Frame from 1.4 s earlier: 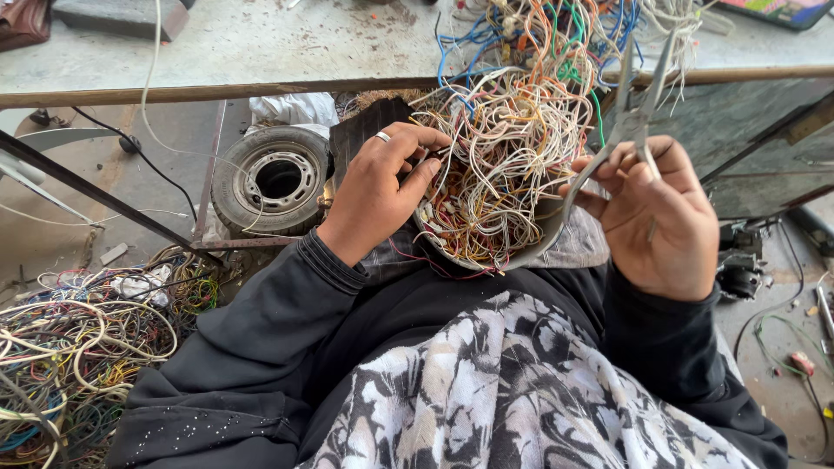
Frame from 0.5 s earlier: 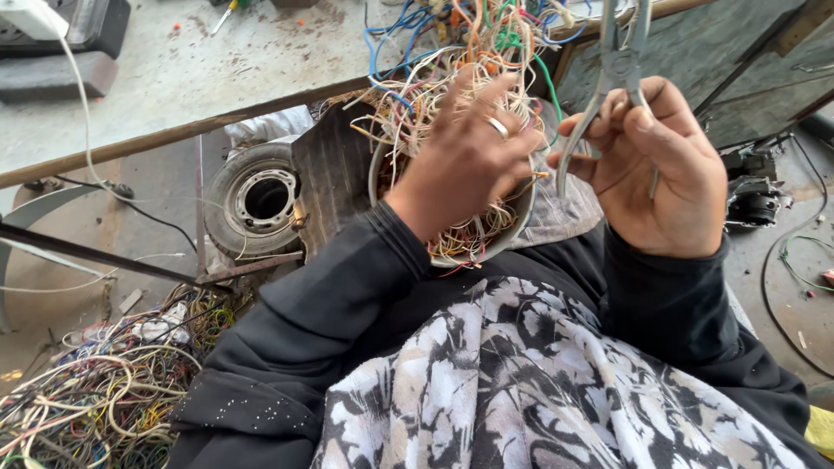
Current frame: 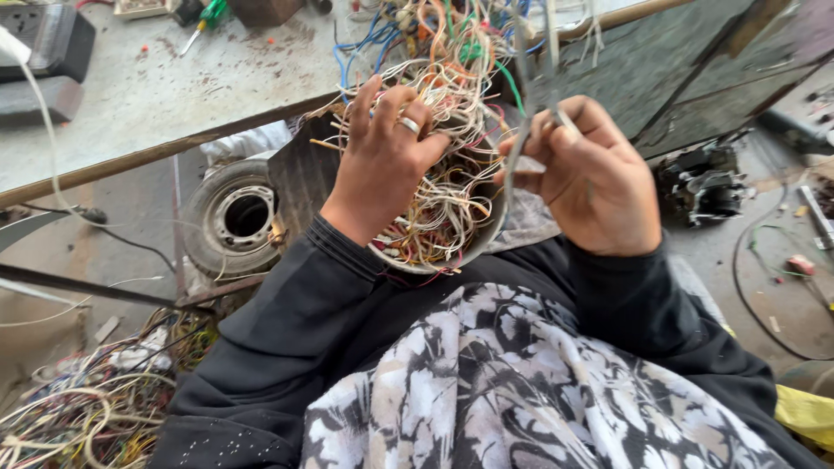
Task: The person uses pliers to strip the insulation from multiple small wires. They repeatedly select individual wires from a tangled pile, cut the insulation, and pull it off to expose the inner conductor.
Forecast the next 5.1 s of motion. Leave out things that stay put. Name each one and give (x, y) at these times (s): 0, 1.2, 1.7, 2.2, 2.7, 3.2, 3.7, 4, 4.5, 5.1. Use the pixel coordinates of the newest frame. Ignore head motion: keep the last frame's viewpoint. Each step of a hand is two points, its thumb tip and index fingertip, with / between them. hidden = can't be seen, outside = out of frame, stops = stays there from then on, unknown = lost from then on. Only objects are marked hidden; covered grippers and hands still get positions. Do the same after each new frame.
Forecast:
metal long-nose pliers: (540, 91) (444, 157) (417, 185) (406, 190) (401, 201) (399, 200) (400, 199) (396, 205) (404, 193) (403, 193)
tangled bundle of white and coloured wires: (450, 117) (425, 112) stops
thin wire with white connector: hidden (387, 94) (359, 96) (357, 133) (382, 191) (380, 198) (372, 198) stops
left hand: (426, 144)/(437, 143) (390, 93)/(388, 83) (359, 94)/(359, 78) (347, 137)/(344, 128) (381, 202)/(374, 191) (377, 205)/(375, 198) (382, 202)/(370, 191) (341, 163)/(340, 157) (379, 208)/(365, 190) (385, 209)/(368, 187)
right hand: (568, 130)/(555, 127) (477, 186)/(464, 176) (450, 206)/(427, 193) (436, 217)/(419, 195) (428, 222)/(408, 204) (427, 222)/(406, 204) (425, 222)/(405, 203) (422, 225)/(401, 212) (431, 216)/(412, 205) (431, 217)/(411, 204)

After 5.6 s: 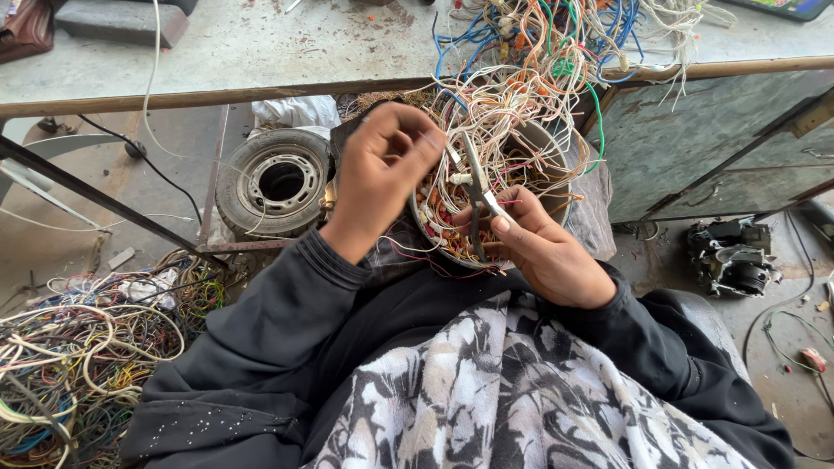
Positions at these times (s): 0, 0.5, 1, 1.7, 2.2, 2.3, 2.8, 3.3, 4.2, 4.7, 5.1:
metal long-nose pliers: (478, 190) (487, 184) (482, 185) (482, 184) (484, 186) (484, 185) (484, 185) (485, 190) (495, 193) (497, 196) (516, 212)
thin wire with white connector: (460, 177) (471, 168) (463, 172) (470, 172) (471, 172) (471, 172) (471, 173) (471, 180) (481, 187) (483, 194) (503, 221)
left hand: (439, 141)/(434, 141) (465, 206)/(458, 191) (463, 181)/(459, 161) (464, 183)/(462, 169) (466, 181)/(466, 166) (467, 181)/(463, 166) (461, 183)/(459, 171) (470, 188)/(466, 176) (478, 197)/(479, 181) (482, 203)/(483, 184) (497, 232)/(505, 209)
right hand: (504, 219)/(482, 205) (509, 209)/(487, 197) (497, 216)/(481, 202) (506, 211)/(479, 199) (506, 213)/(478, 201) (505, 214)/(479, 204) (504, 219)/(484, 203) (497, 225)/(487, 210) (498, 215)/(488, 228) (491, 226)/(473, 218) (486, 239)/(484, 243)

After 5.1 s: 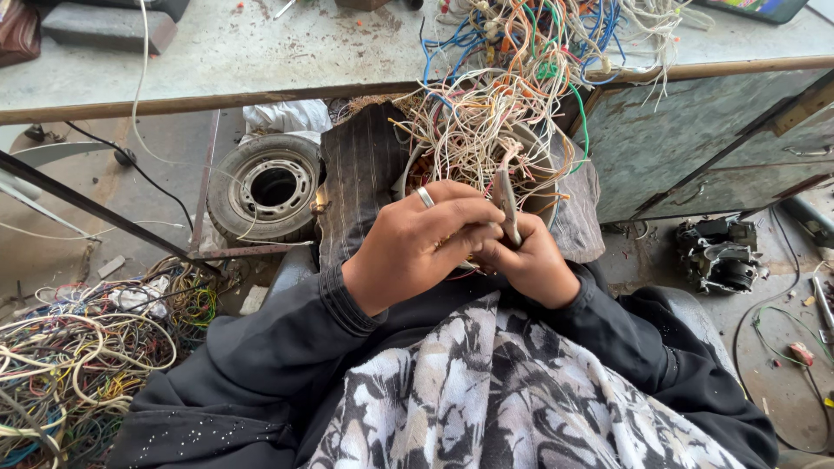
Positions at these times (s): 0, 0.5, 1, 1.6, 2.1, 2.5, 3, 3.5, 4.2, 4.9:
metal long-nose pliers: (507, 215) (530, 174) (592, 165) (587, 171) (589, 170) (584, 175) (590, 173) (623, 160) (674, 139) (569, 125)
tangled bundle of white and coloured wires: (493, 120) (493, 120) (485, 147) (480, 147) (480, 147) (480, 147) (469, 155) (490, 145) (502, 125) (495, 131)
thin wire with white connector: (493, 224) (440, 170) hidden hidden hidden hidden hidden hidden hidden hidden
left hand: (487, 234)/(494, 212) (437, 176)/(441, 165) (438, 186)/(433, 168) (439, 236)/(422, 227) (428, 205)/(421, 198) (387, 245)/(383, 236) (414, 156)/(419, 147) (467, 205)/(446, 165) (478, 108)/(489, 82) (439, 77)/(417, 99)
right hand: (478, 242)/(476, 246) (514, 201)/(521, 182) (573, 191)/(580, 184) (574, 201)/(586, 196) (572, 201)/(584, 191) (569, 204)/(580, 193) (575, 201)/(587, 194) (606, 185)/(611, 177) (647, 160)/(655, 163) (556, 153)/(557, 125)

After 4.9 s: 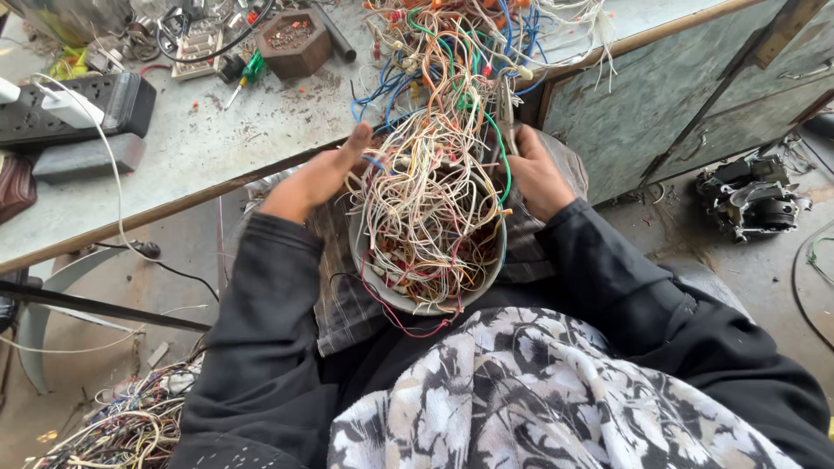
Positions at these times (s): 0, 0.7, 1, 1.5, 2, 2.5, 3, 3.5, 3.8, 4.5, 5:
metal long-nose pliers: (507, 130) (533, 49) (516, 103) (527, 96) (516, 126) (507, 145) (502, 161) (517, 159) (491, 169) (523, 158) (533, 138)
tangled bundle of white and coloured wires: (437, 156) (445, 144) (441, 165) (441, 162) (429, 144) (382, 155) (366, 182) stops
thin wire with pale blue connector: hidden hidden hidden hidden hidden (488, 201) (483, 175) (399, 157) (405, 153) (470, 209) (466, 183)
left hand: (359, 129)/(359, 145) (367, 59)/(430, 67) (376, 92)/(425, 119) (394, 157)/(345, 111) (479, 208)/(483, 181) (477, 187)/(471, 167) (474, 177)/(476, 153) (393, 154)/(384, 145) (395, 164)/(399, 138) (461, 219)/(471, 197) (446, 203)/(451, 172)
right hand: (503, 159)/(496, 133) (521, 77)/(511, 66) (512, 130)/(498, 102) (528, 142)/(526, 125) (521, 179)/(499, 146) (512, 212)/(495, 149) (519, 222)/(491, 154) (531, 225)/(494, 141) (511, 239)/(472, 187) (486, 197)/(512, 172) (499, 176)/(515, 153)

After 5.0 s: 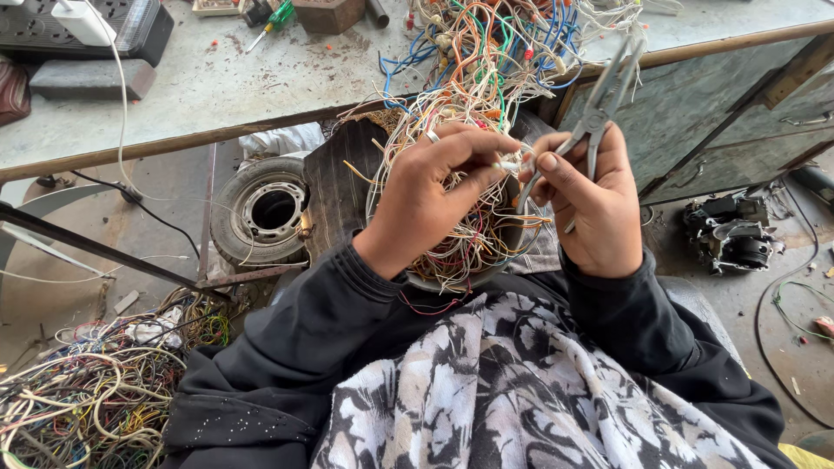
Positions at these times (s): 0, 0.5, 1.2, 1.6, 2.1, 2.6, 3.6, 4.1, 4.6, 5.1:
metal long-nose pliers: (592, 122) (510, 165) (483, 175) (485, 166) (485, 163) (495, 156) (494, 153) (497, 151) (499, 153) (492, 171)
thin wire with pale blue connector: (519, 156) (448, 113) (475, 148) (472, 144) (471, 142) (477, 144) (476, 141) (474, 138) (471, 130) (450, 120)
left hand: (498, 173)/(513, 140) (438, 115)/(433, 103) (469, 152)/(460, 136) (462, 145)/(459, 134) (459, 144)/(455, 128) (467, 152)/(465, 137) (464, 145)/(460, 128) (464, 142)/(459, 126) (456, 138)/(454, 119) (443, 125)/(436, 115)
right hand: (550, 156)/(568, 135) (508, 212)/(490, 181) (480, 220)/(467, 177) (490, 196)/(479, 179) (483, 208)/(475, 183) (495, 191)/(494, 185) (493, 194)/(494, 171) (510, 203)/(502, 183) (513, 203)/(510, 183) (514, 211)/(501, 196)

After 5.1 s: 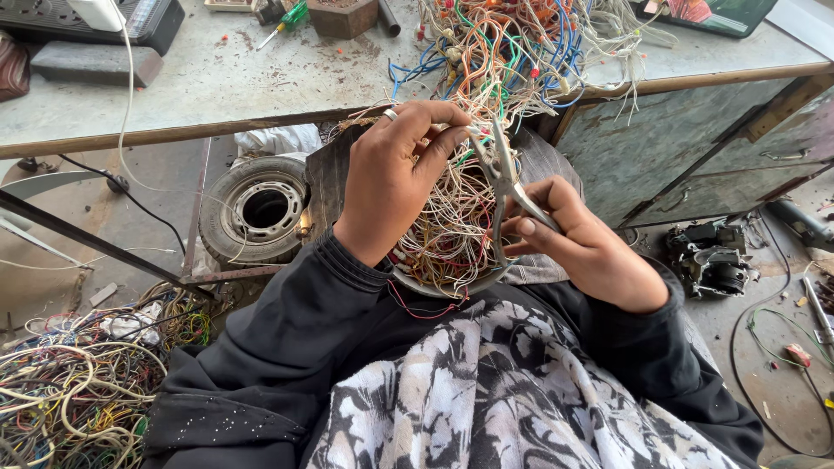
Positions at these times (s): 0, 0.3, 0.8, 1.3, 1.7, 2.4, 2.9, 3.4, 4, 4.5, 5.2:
metal long-nose pliers: (506, 182) (510, 179) (516, 169) (514, 169) (513, 167) (508, 163) (506, 170) (506, 173) (495, 181) (485, 191) (498, 187)
thin wire with pale blue connector: (474, 129) (476, 132) (494, 146) (504, 157) (503, 157) (501, 157) (498, 160) (499, 163) (475, 138) (481, 138) (509, 192)
left hand: (467, 133)/(462, 123) (469, 132)/(464, 120) (480, 146)/(475, 136) (494, 161)/(487, 153) (493, 166)/(483, 156) (487, 159)/(485, 149) (485, 160)/(483, 154) (490, 163)/(484, 154) (467, 136)/(460, 131) (474, 138)/(462, 139) (507, 185)/(501, 172)
right hand: (526, 222)/(512, 207) (531, 221)/(517, 200) (532, 211)/(524, 200) (523, 211)/(513, 196) (521, 198)/(502, 178) (506, 201)/(498, 192) (519, 206)/(493, 178) (510, 199)/(493, 185) (501, 204)/(486, 193) (498, 217)/(466, 198) (524, 200)/(485, 199)

